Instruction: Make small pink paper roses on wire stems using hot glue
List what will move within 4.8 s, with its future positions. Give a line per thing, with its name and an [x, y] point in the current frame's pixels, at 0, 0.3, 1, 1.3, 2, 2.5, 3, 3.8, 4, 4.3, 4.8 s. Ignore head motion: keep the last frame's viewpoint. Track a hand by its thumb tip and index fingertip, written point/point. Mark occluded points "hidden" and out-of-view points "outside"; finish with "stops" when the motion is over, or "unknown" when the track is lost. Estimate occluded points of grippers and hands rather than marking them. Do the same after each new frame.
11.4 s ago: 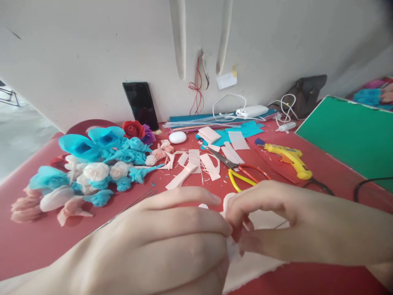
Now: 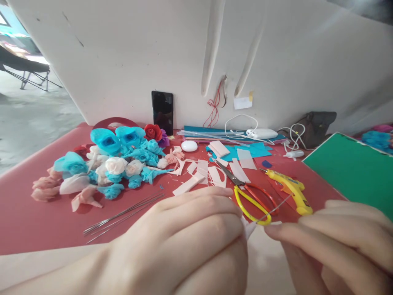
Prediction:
pale pink paper rosebud on a wire stem: [249, 229] [244, 227] [231, 229] [225, 222] [229, 224] [226, 216] [200, 180] [237, 223] [238, 223] [231, 222] [233, 205]
left hand: [228, 248]/[244, 264] [231, 250]/[243, 256] [226, 229]/[238, 242] [224, 222]/[231, 235] [224, 225]/[236, 237] [217, 213]/[223, 230] [203, 179]/[201, 184] [221, 220]/[232, 237] [223, 223]/[235, 240] [224, 217]/[237, 227] [242, 219]/[248, 221]
right hand: [291, 231]/[274, 231] [266, 233]/[255, 229] [272, 234]/[249, 225] [260, 242]/[246, 221] [268, 234]/[257, 220] [271, 204]/[281, 220] [236, 189]/[245, 203] [240, 231]/[232, 227] [239, 231]/[234, 236] [238, 226]/[229, 226] [246, 216]/[238, 231]

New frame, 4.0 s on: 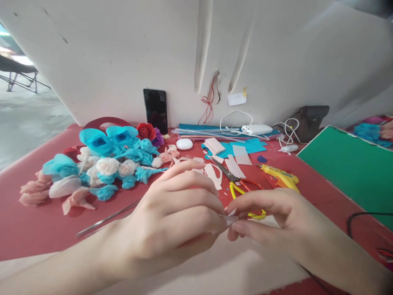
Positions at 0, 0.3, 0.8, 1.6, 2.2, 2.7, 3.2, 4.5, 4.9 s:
pale pink paper rosebud on a wire stem: [228, 219] [221, 218] [223, 201] [222, 201] [220, 203] [221, 210] stops
left hand: [213, 219]/[224, 235] [214, 213]/[225, 222] [232, 214]/[237, 216] [235, 216]/[246, 215] [236, 220]/[238, 230] [237, 226]/[241, 226] [238, 226]/[243, 218] [241, 227]/[253, 224] [239, 228]/[243, 229]
right hand: [230, 226]/[224, 231] [229, 221]/[220, 222] [236, 211]/[228, 226] [235, 212]/[217, 225] [236, 214]/[231, 234] [233, 214]/[227, 222] [242, 215]/[247, 224] [237, 219]/[228, 222] [238, 222]/[231, 222]

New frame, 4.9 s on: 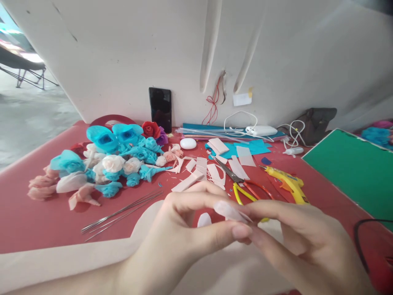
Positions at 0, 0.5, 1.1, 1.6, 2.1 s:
pale pink paper rosebud on a wire stem: [231, 211] [229, 213] [233, 208] [227, 212] [224, 207]
left hand: [249, 230]/[255, 231] [252, 229]/[260, 235] [240, 218]/[247, 216] [235, 216]/[243, 217] [228, 211]/[232, 217]
right hand: [246, 224]/[239, 223] [248, 222]/[237, 224] [251, 212]/[243, 223] [243, 217]/[238, 229] [241, 210]/[237, 228]

